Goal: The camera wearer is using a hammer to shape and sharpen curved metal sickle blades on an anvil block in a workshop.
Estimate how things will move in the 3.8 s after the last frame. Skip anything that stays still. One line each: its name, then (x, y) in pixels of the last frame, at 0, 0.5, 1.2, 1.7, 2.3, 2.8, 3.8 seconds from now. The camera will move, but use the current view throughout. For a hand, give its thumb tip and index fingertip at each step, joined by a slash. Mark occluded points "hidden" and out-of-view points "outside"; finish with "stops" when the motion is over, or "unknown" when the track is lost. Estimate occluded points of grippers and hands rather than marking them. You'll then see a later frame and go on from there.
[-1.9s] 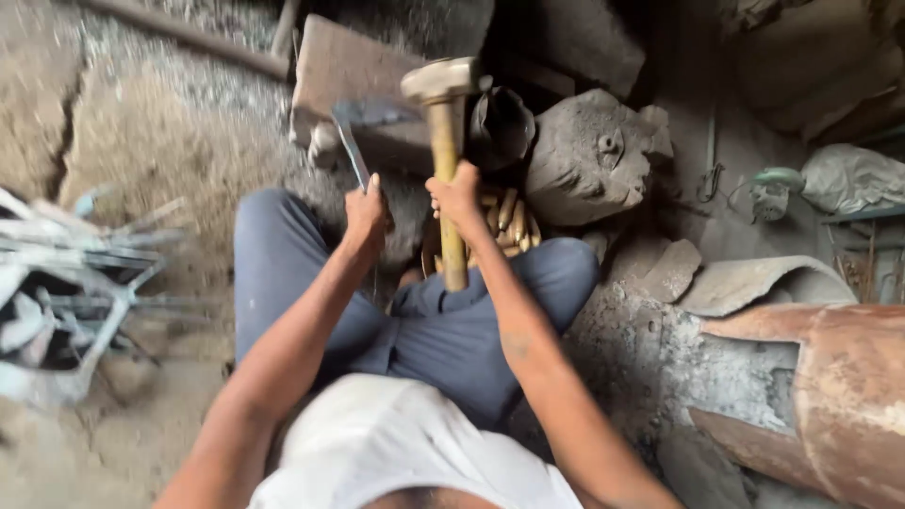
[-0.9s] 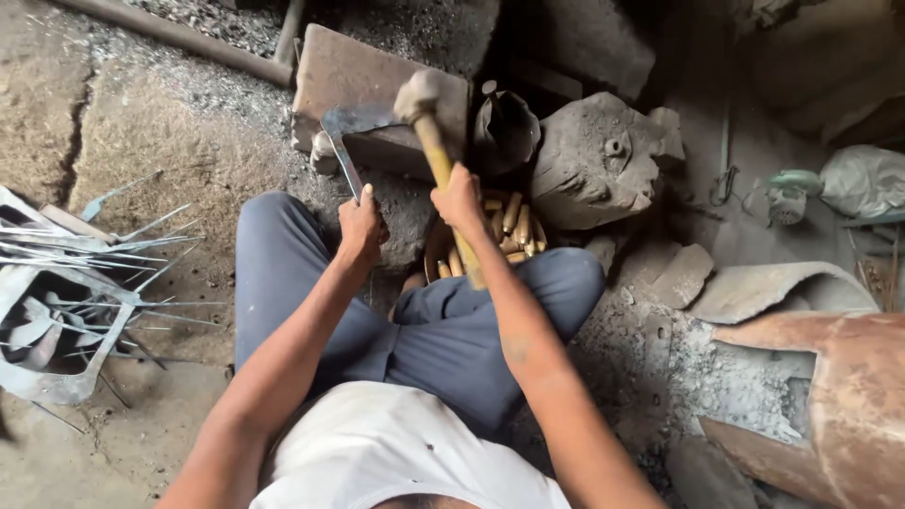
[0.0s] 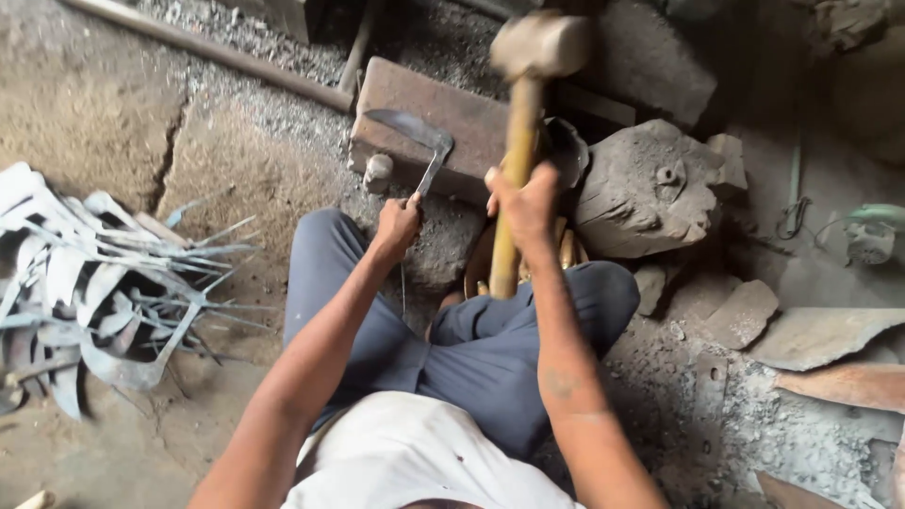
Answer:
hammer with yellow wooden handle: (522, 130) (471, 184) (496, 192) (494, 197) (494, 197) (482, 196) (866, 84)
curved metal sickle blade: (437, 156) (438, 161) (431, 137) (451, 146) (380, 157) (394, 151) (401, 152)
left hand: (418, 193)/(421, 217) (418, 195)/(420, 221) (412, 191)/(422, 213) (420, 184)/(411, 197) (355, 172)/(362, 177) (382, 177)/(394, 186) (384, 175)/(388, 182)
right hand: (490, 172)/(506, 167) (462, 214)/(472, 211) (479, 191)/(511, 176) (456, 185)/(444, 190) (522, 162)/(522, 158) (467, 195)/(475, 196) (727, 35)/(784, 53)

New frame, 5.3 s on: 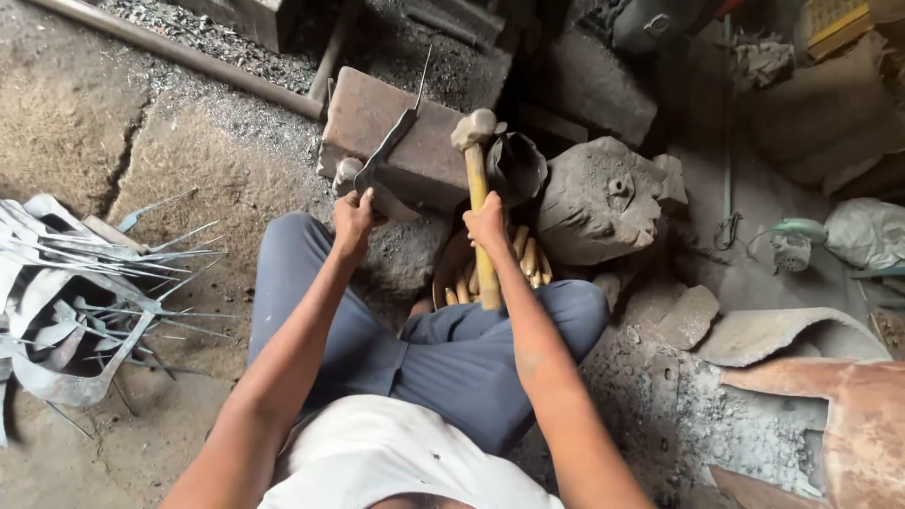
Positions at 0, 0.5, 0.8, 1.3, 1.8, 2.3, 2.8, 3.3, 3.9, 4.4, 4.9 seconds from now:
hammer with yellow wooden handle: (479, 194) (477, 201) (481, 200) (468, 192) (490, 166) (488, 197) (487, 201) (545, 153) (494, 196) (501, 210) (476, 203)
curved metal sickle blade: (376, 160) (377, 169) (391, 195) (401, 211) (409, 215) (402, 183) (409, 176) (410, 180) (416, 194) (448, 189) (366, 196)
left hand: (371, 188)/(381, 193) (363, 199)/(365, 192) (373, 214)/(374, 204) (382, 238)/(384, 225) (389, 248)/(390, 236) (382, 188)/(400, 204) (395, 191)/(395, 191) (395, 203)/(396, 207) (394, 221)/(393, 213) (429, 236)/(441, 216) (351, 221)/(343, 226)
right hand: (467, 213)/(479, 209) (458, 210)/(473, 212) (482, 178)/(470, 203) (458, 181)/(469, 204) (490, 161)/(496, 166) (478, 181)/(483, 207) (477, 183)/(480, 210) (537, 145)/(524, 168) (472, 182)/(483, 206) (482, 201)/(493, 220) (467, 187)/(467, 218)

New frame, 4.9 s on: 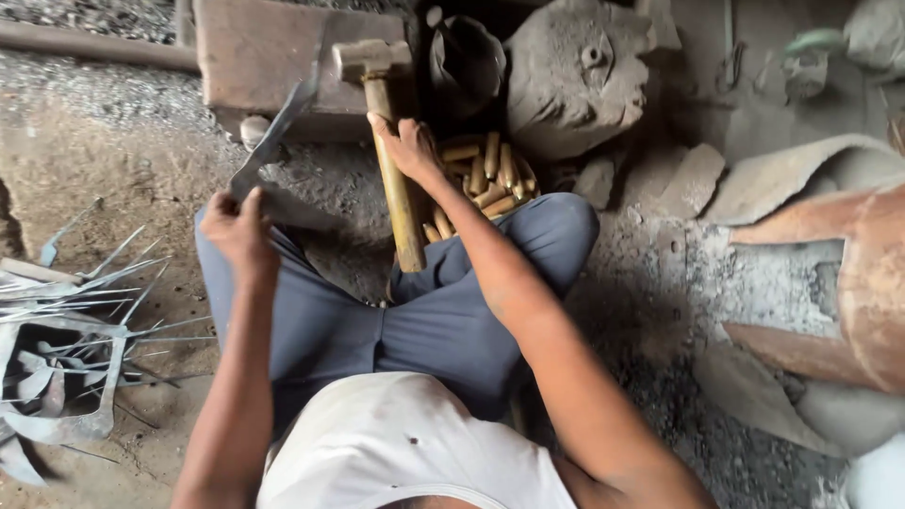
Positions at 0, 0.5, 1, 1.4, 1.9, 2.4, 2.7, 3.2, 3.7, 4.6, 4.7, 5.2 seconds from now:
hammer with yellow wooden handle: (386, 130) (380, 125) (380, 125) (380, 125) (380, 125) (380, 125) (380, 125) (380, 125) (380, 125) (358, 126) (355, 104) (380, 158)
curved metal sickle blade: (260, 156) (268, 187) (281, 182) (308, 196) (312, 206) (316, 212) (331, 224) (284, 169) (309, 133) hidden hidden hidden
short wooden sickle handle: hidden hidden hidden (511, 16) (490, 52) (482, 55) (434, 66) (381, 61) (294, 100) (287, 106) (299, 110) (298, 103)
left hand: (255, 190)/(248, 199) (270, 211)/(272, 206) (279, 209)/(289, 198) (273, 217)/(283, 222) (267, 225)/(278, 231) (280, 229)/(288, 233) (307, 243)/(318, 245) (245, 191)/(252, 198) (302, 110)/(299, 84) (314, 92)/(298, 110) (319, 99)/(309, 117) (323, 100)/(306, 114)
right hand: (377, 108)/(392, 144) (476, 133)/(498, 129) (487, 105)/(498, 106) outside outside/(502, 17) outside/(502, 9) outside/(450, 5) outside/(388, 30) (289, 144)/(288, 97) (326, 84)/(342, 92) (320, 72)/(337, 83) (338, 140)/(356, 126)

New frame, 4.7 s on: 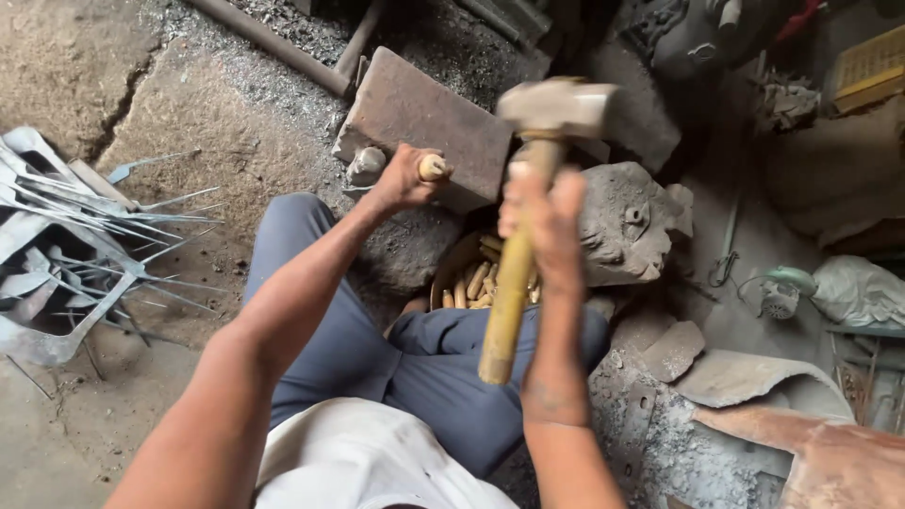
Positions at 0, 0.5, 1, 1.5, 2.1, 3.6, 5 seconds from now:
hammer with yellow wooden handle: (532, 198) (505, 238) (478, 211) (480, 181) (563, 212) (628, 154) (449, 192)
curved metal sickle blade: hidden hidden (395, 237) (382, 266) (369, 197) (374, 264) (361, 258)
short wooden sickle handle: (430, 168) (431, 163) (429, 152) (425, 164) (429, 181) (418, 147) (413, 146)
left hand: (451, 168)/(433, 176) (452, 170)/(431, 173) (443, 159)/(426, 163) (437, 166)/(417, 177) (456, 179)/(435, 186) (416, 157)/(419, 192) (411, 149)/(409, 185)
right hand: (515, 165)/(514, 176) (476, 209)/(489, 205) (472, 173)/(472, 193) (479, 160)/(469, 189) (572, 184)/(532, 204) (677, 138)/(603, 150) (447, 155)/(442, 186)

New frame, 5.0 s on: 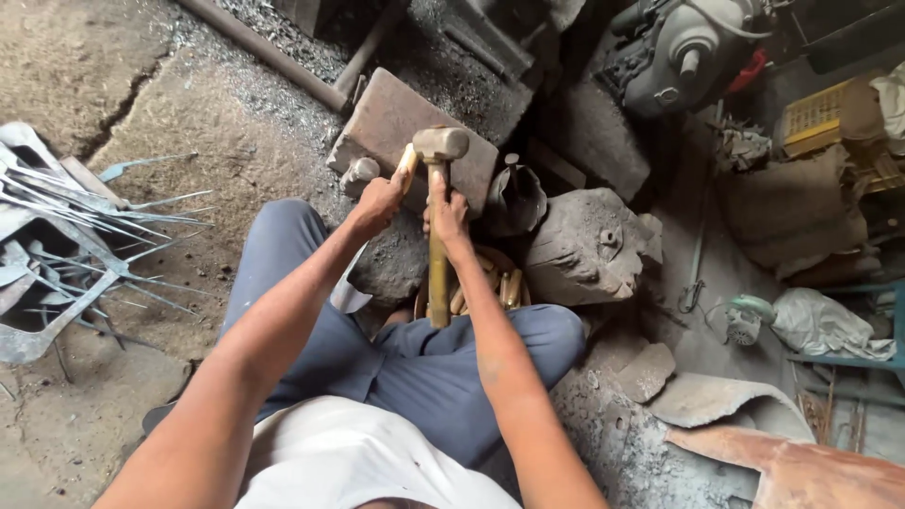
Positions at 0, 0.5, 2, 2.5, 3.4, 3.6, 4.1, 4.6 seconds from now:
hammer with yellow wooden handle: (438, 209) (469, 227) (452, 219) (471, 224) (462, 226) (464, 233) (466, 242) (466, 242)
curved metal sickle blade: (348, 271) (352, 254) (411, 188) (375, 203) (306, 122) (263, 80) (354, 117) (420, 153)
short wooden sickle handle: (404, 167) (409, 189) (441, 126) (452, 138) (428, 142) (378, 166) (362, 274) (384, 268)
left hand: (402, 170)/(398, 204) (361, 266)/(343, 269) (407, 188)/(405, 215) (378, 223)/(375, 216) (279, 124)/(274, 145) (231, 54)/(223, 66) (300, 2)/(311, 18) (314, 216)/(322, 224)
right hand: (437, 175)/(431, 206) (486, 185)/(461, 209) (440, 187)/(444, 213) (468, 188)/(465, 218) (473, 184)/(454, 210) (454, 196)/(462, 217) (337, 241)/(346, 256) (376, 229)/(379, 244)

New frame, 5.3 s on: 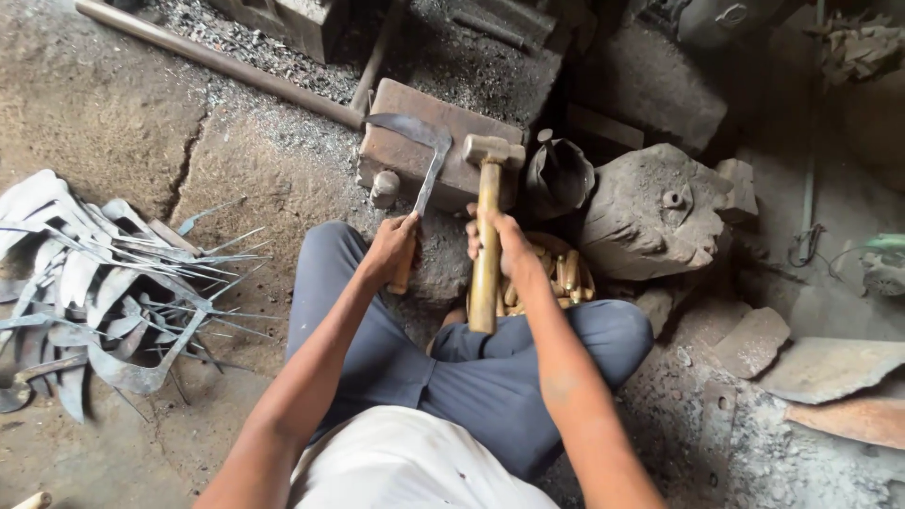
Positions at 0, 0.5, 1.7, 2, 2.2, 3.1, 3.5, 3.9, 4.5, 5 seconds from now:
hammer with yellow wooden handle: (488, 218) (540, 148) (458, 179) (604, 93) (848, 34) (475, 188) (495, 230) (482, 226) (470, 202) (605, 137)
curved metal sickle blade: (440, 153) (441, 165) (439, 153) (439, 166) (443, 176) (451, 168) (423, 163) (437, 156) stops
short wooden sickle handle: (403, 263) (389, 256) (382, 243) (384, 252) (384, 260) (389, 252) (404, 258) (418, 263) (412, 272) (409, 272)
left hand: (417, 211)/(420, 236) (411, 207)/(404, 236) (409, 194)/(401, 228) (409, 206)/(401, 236) (412, 213)/(401, 249) (417, 207)/(408, 239) (410, 207)/(402, 225) (440, 232)/(422, 229) (435, 222)/(429, 249) (433, 222)/(424, 247)
right hand: (484, 211)/(472, 210) (517, 177)/(527, 169) (452, 200)/(456, 206) (553, 132)/(546, 144) outside (465, 206)/(476, 205) (483, 226)/(494, 228) (468, 233)/(480, 233) (458, 216)/(469, 213) (532, 153)/(543, 155)

